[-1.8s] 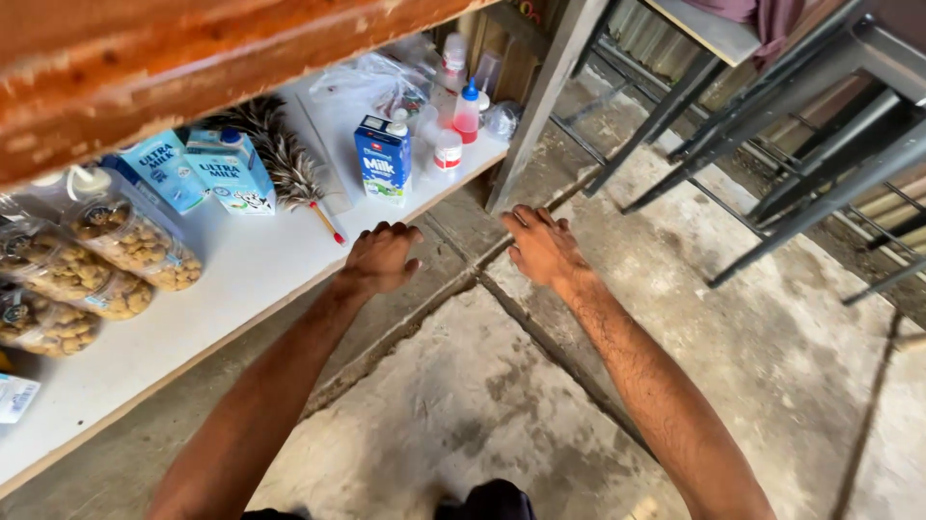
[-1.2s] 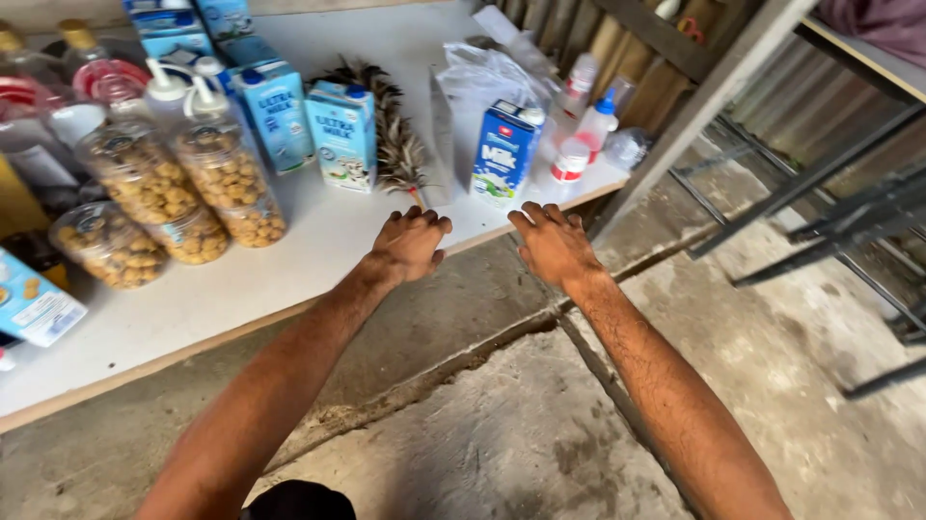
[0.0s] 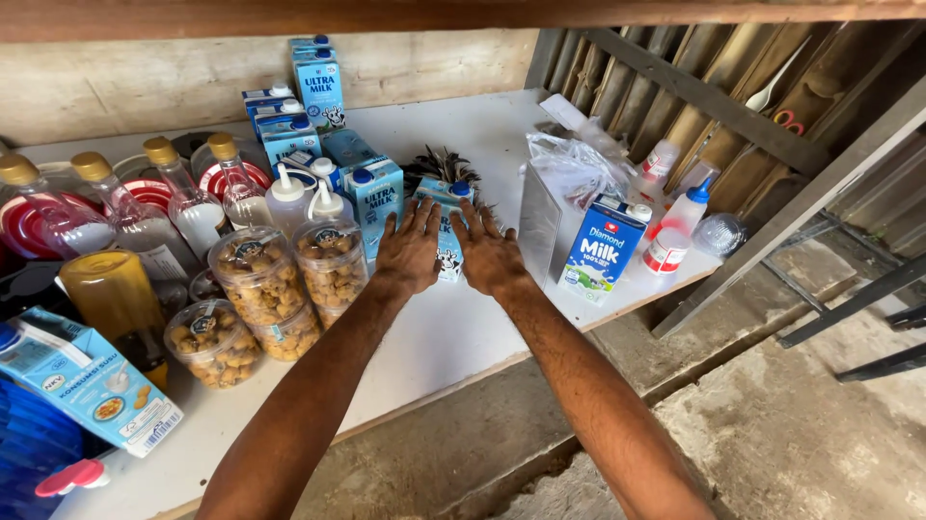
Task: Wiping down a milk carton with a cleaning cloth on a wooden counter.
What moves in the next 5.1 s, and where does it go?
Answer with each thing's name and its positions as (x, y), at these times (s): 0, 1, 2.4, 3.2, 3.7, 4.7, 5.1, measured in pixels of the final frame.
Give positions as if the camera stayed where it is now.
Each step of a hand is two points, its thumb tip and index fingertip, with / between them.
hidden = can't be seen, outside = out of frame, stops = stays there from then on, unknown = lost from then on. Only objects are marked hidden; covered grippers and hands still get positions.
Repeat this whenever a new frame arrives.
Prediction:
light blue Ultra Milk carton: (447, 231) (441, 247) (701, 381) outside outside hidden outside
left hand: (440, 263)/(438, 207) (432, 263)/(435, 223) (687, 374)/(724, 322) outside outside unknown
right hand: (467, 265)/(454, 217) (452, 264)/(446, 231) (726, 389)/(721, 339) outside unknown

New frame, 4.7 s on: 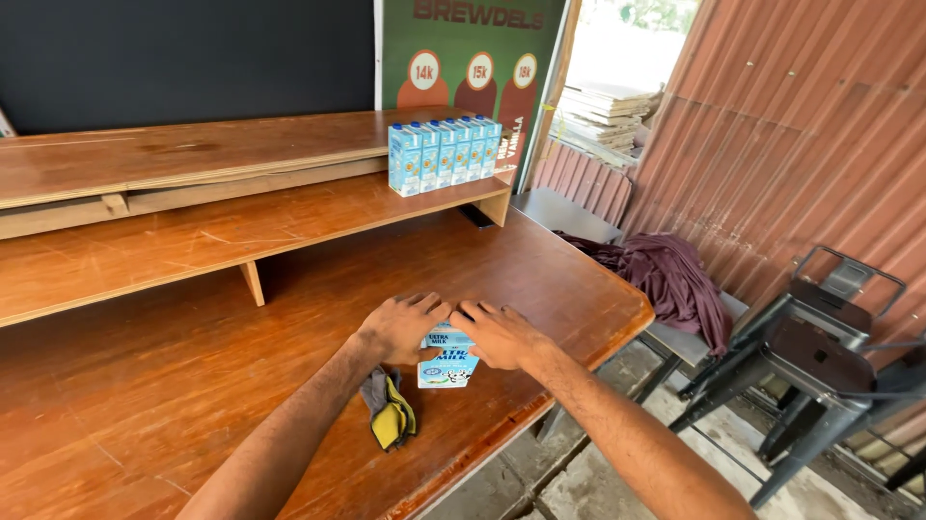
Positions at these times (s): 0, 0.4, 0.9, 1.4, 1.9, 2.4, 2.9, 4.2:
light blue Ultra Milk carton: (447, 355) (400, 324) (376, 295) stops
left hand: (437, 354)/(449, 311) (390, 322)/(391, 286) (369, 293)/(359, 270) (367, 295)/(356, 275) (367, 294)/(353, 275) (361, 303)/(345, 281) (365, 373)/(353, 358) (405, 452)/(381, 412)
right hand: (472, 351)/(449, 313) (423, 314)/(398, 286) (392, 282)/(367, 265) (387, 284)/(368, 272) (385, 284)/(367, 271) (383, 285)/(362, 272) (381, 356)/(366, 348) (393, 421)/(383, 392)

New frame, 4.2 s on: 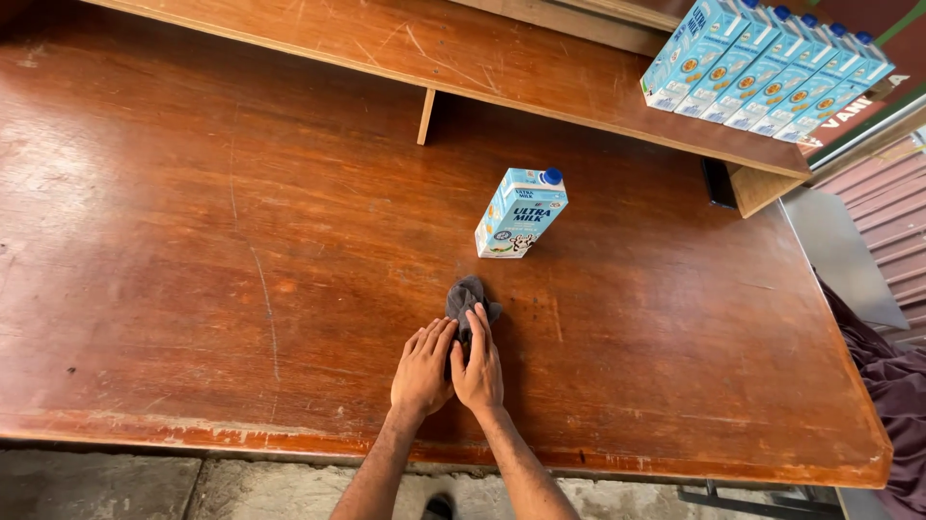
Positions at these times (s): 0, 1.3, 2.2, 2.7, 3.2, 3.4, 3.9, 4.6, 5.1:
grey and yellow cleaning cloth: (466, 318) (472, 313) (475, 285) (494, 282) (480, 317) (479, 311) stops
left hand: (453, 376)/(455, 323) (482, 329)/(460, 307) (438, 255)/(443, 257) (452, 289)/(432, 269) (450, 316)/(426, 283) (483, 358)/(467, 331) (462, 353)/(456, 348) (476, 331)/(467, 312) (461, 291)/(442, 283)
right hand: (459, 344)/(468, 312) (479, 309)/(471, 301) (492, 294)/(501, 290) (516, 239)/(516, 239) (510, 289)/(511, 267) (510, 306)/(510, 279) (525, 302)/(523, 287) (524, 280)/(512, 277) (538, 219)/(522, 216)

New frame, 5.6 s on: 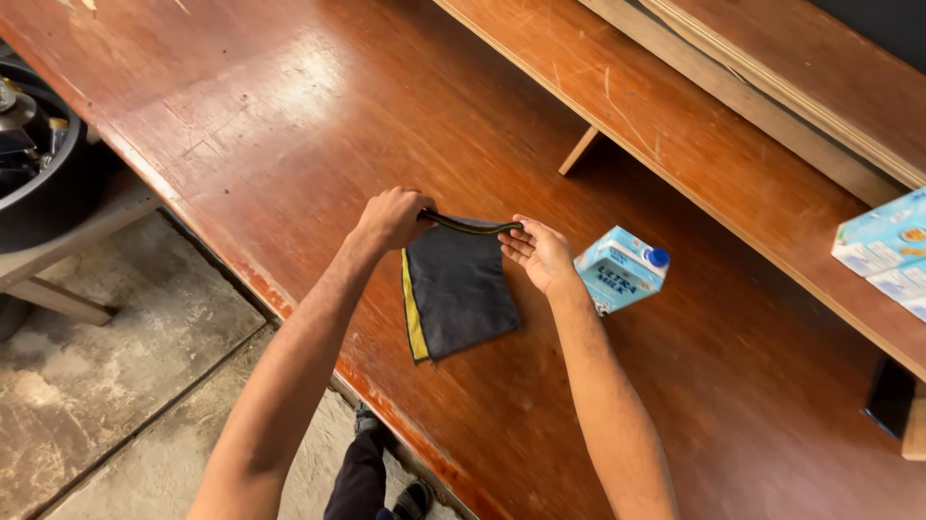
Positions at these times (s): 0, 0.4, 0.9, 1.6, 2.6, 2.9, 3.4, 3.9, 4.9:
grey and yellow cleaning cloth: (459, 286) (460, 281) (463, 265) (462, 272) (463, 274) (459, 277) (459, 277) (464, 280) (441, 319)
left hand: (431, 222)/(434, 216) (428, 207)/(428, 203) (437, 208)/(437, 205) (434, 298)/(431, 287) (464, 289)/(462, 286) (483, 287)/(480, 255) (478, 291)/(475, 253) (478, 298)/(487, 260) (422, 313)/(434, 302)
right hand: (522, 224)/(514, 218) (502, 193)/(499, 199) (511, 208)/(512, 208) (515, 282)/(521, 276) (513, 276)/(509, 269) (486, 273)/(488, 250) (481, 274)/(489, 247) (486, 284)/(502, 259) (432, 379)/(453, 359)

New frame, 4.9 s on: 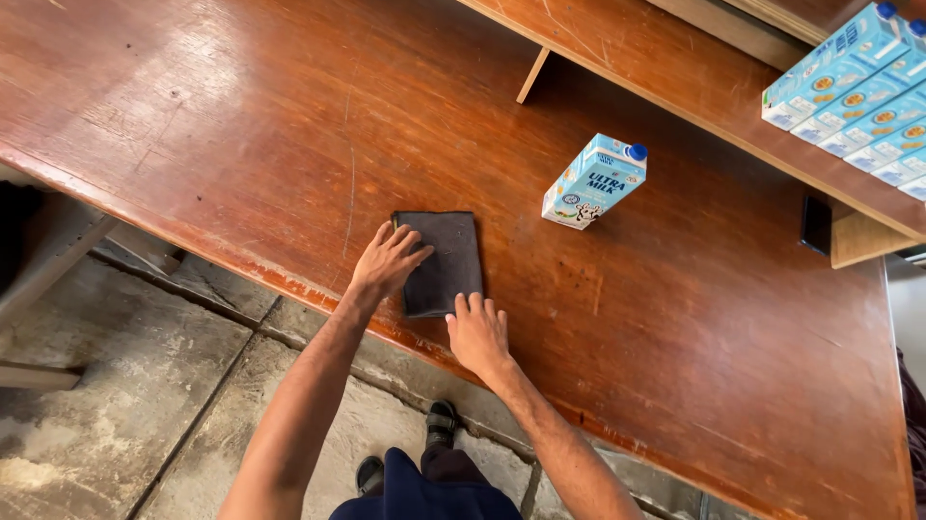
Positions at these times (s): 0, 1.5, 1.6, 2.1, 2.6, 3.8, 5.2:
grey and yellow cleaning cloth: (440, 263) (449, 272) (451, 271) (454, 269) (438, 282) (516, 299) (617, 132)
left hand: (418, 265)/(426, 252) (421, 253)/(412, 258) (426, 244)/(414, 251) (426, 238)/(406, 233) (437, 272)/(437, 241) (512, 264)/(510, 284) (610, 193)/(592, 156)
right hand: (448, 319)/(460, 297) (493, 255)/(487, 256) (490, 250)/(485, 253) (492, 248)/(490, 241) (440, 269)/(442, 241) (530, 274)/(520, 271) (615, 124)/(631, 130)

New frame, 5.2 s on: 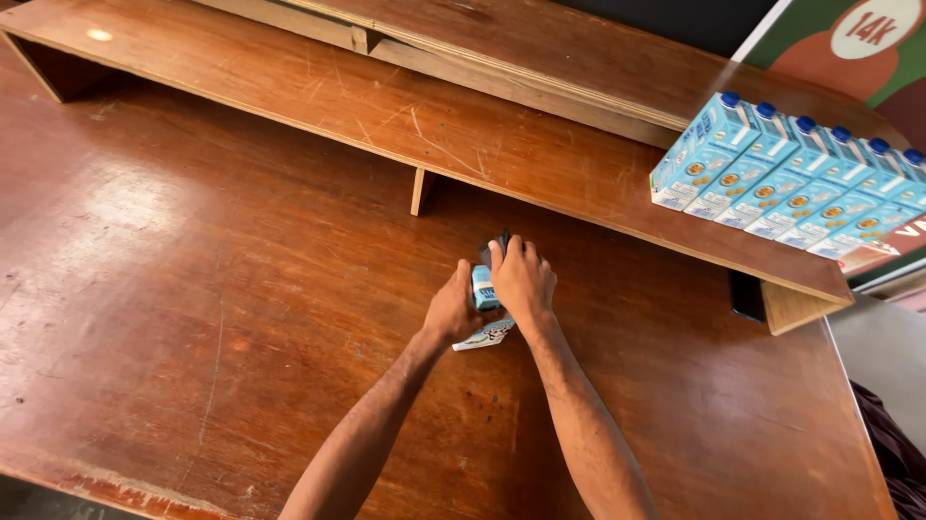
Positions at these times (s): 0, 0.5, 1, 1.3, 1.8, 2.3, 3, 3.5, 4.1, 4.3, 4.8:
light blue Ultra Milk carton: (486, 303) (497, 309) (499, 310) (500, 306) (502, 297) (493, 294) (501, 303) (492, 306) (511, 296) (503, 299) (494, 309)
grey and yellow cleaning cloth: (498, 251) (499, 264) (508, 249) (509, 259) (533, 311) (526, 281) (474, 283) (486, 252) (476, 295) (508, 328) (518, 277)
right hand: (491, 245)/(515, 244) (485, 279)/(501, 253) (503, 251)/(523, 257) (486, 256)/(505, 269) (521, 278)/(532, 288) (522, 280)/(529, 260) (476, 289)/(478, 268) (478, 241)/(492, 241) (477, 305)/(476, 277) (514, 317)/(519, 296) (504, 258)/(518, 261)

